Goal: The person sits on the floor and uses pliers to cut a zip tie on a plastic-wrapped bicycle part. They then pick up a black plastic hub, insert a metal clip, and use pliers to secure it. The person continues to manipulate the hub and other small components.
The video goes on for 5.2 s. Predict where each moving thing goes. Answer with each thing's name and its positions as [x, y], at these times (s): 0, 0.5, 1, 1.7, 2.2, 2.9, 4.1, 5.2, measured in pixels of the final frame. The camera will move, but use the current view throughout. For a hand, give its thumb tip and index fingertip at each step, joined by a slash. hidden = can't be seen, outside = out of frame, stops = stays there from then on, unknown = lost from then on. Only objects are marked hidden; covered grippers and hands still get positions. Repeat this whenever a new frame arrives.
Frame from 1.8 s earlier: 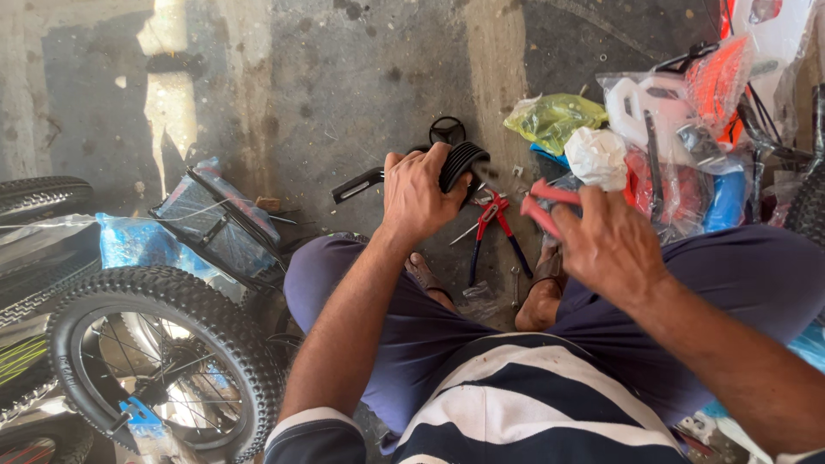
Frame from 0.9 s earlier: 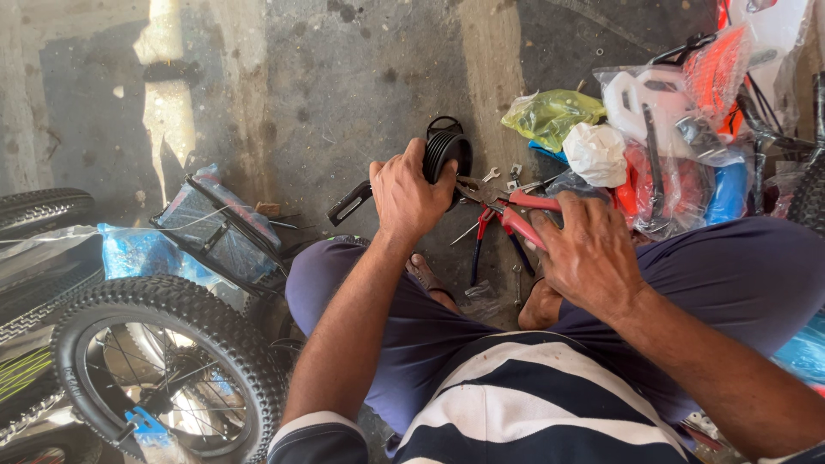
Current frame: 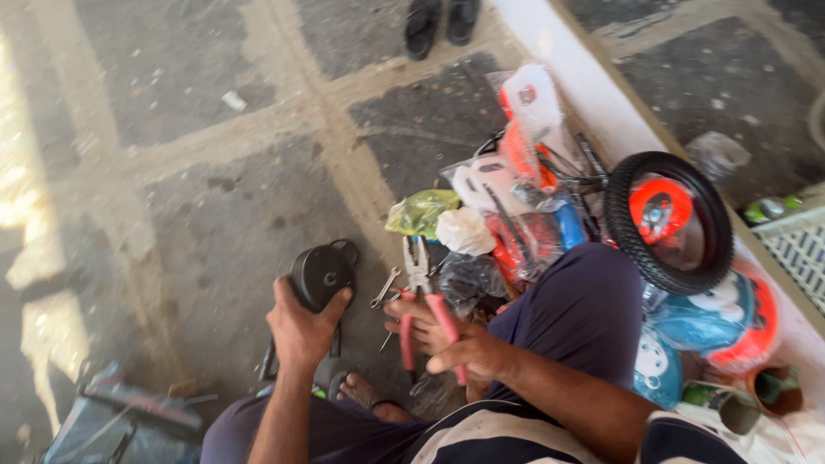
black training wheel with metal bracket: [322, 278] [323, 277] [335, 281] [338, 282] [335, 284] [342, 285] [259, 282] [337, 287]
pliers with pink-red handles: [421, 299] [411, 309] [398, 304] [398, 301] [395, 296] [406, 306] [396, 350] [396, 350]
black three-spoke hub cap: [344, 253] [344, 253] [344, 253] [344, 253] [344, 253] [344, 253] [313, 254] [317, 288]
left hand: [346, 293]/[300, 283] [344, 292]/[297, 277] [351, 299]/[316, 276] [352, 300]/[322, 279] [353, 304]/[317, 280] [365, 310]/[322, 276] [194, 300]/[240, 281] [292, 261]/[318, 283]
right hand: [430, 362]/[399, 297] [432, 372]/[400, 312] [434, 342]/[414, 309] [435, 342]/[406, 309] [439, 318]/[428, 295] [432, 334]/[434, 332] [333, 278]/[316, 262] [333, 294]/[312, 281]

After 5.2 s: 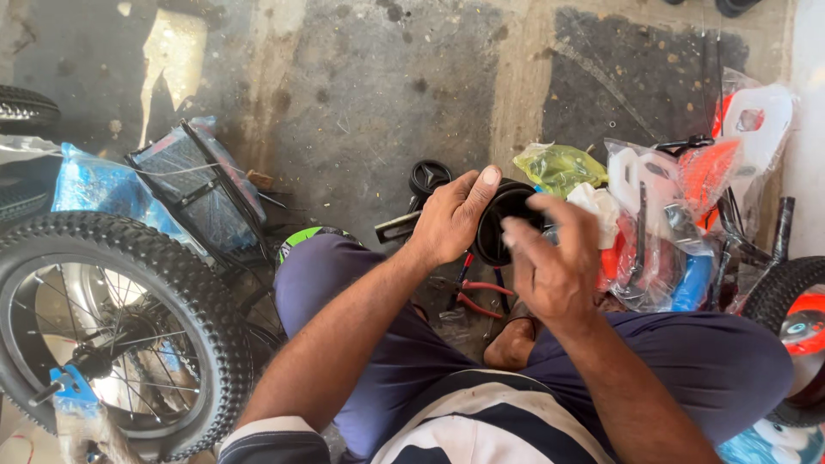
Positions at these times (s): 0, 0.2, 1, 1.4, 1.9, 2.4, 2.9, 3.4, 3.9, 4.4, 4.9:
black training wheel with metal bracket: [505, 223] [504, 229] [504, 235] [515, 229] [544, 240] [541, 269] [533, 289] [512, 319] [524, 351] [505, 340] [506, 346]
black three-spoke hub cap: [517, 222] [513, 229] [513, 237] [520, 230] [527, 252] [532, 272] [537, 288] [513, 325] [524, 360] [509, 357] [511, 363]
left hand: [491, 170]/[479, 203] [494, 179]/[480, 209] [493, 172]/[495, 211] [519, 222]/[508, 211] [543, 265]/[550, 224] [531, 299]/[530, 250] [514, 322]/[503, 271] [513, 340]/[497, 294] [514, 350]/[504, 318] [525, 353]/[499, 308] [525, 356]/[499, 317]
right hand: [513, 233]/[515, 211] [499, 245]/[511, 211] [497, 251]/[498, 227] [506, 254]/[508, 236] [508, 215]/[534, 180] unknown

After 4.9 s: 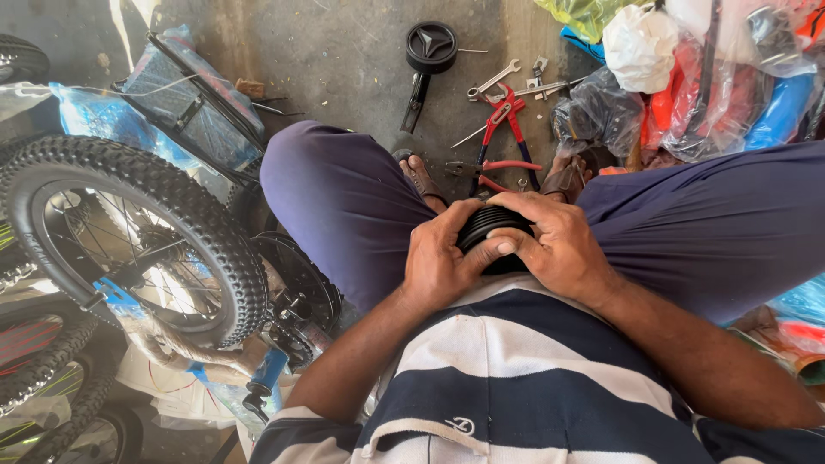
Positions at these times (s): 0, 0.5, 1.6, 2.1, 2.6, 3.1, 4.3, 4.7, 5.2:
black training wheel with metal bracket: [494, 237] [487, 240] [474, 205] [492, 210] [507, 230] [498, 232] [501, 228] [490, 223] [493, 231]
black three-spoke hub cap: [499, 255] [492, 256] [478, 211] hidden hidden hidden [504, 250] [492, 238] [496, 245]
left hand: [513, 246]/[488, 205] [504, 250]/[485, 223] [468, 205]/[460, 189] [478, 247]/[483, 221] [485, 253]/[480, 273] [501, 255]/[476, 224] [503, 226]/[488, 207] [499, 247]/[477, 200] [516, 250]/[491, 208]
right hand: [490, 236]/[490, 199] [488, 240]/[484, 201] [510, 224]/[503, 171] [514, 238]/[523, 172] [531, 234]/[538, 238] [503, 250]/[514, 197] [500, 226]/[506, 185] [514, 236]/[508, 187] [499, 236]/[499, 195]

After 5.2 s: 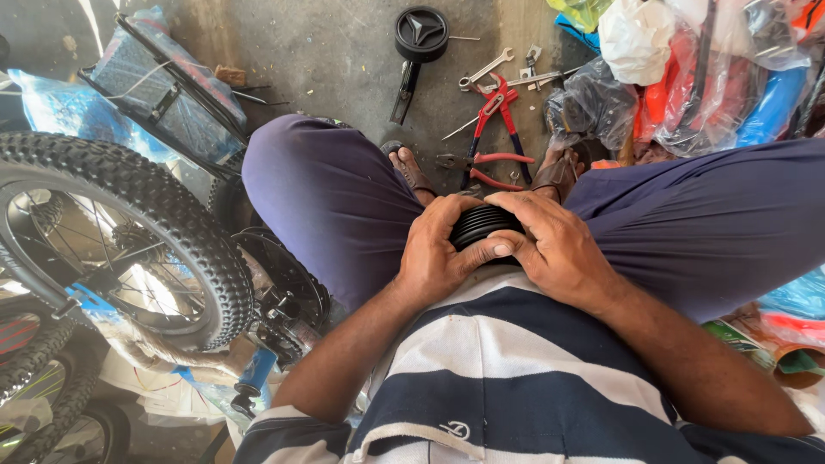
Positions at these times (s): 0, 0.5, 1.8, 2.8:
left hand: [510, 251]/[484, 207] [506, 240]/[483, 208] [497, 256]/[476, 223] [498, 223]/[474, 201]
right hand: [493, 237]/[492, 195] [493, 232]/[494, 193] [500, 235]/[502, 223] [492, 217]/[489, 187]

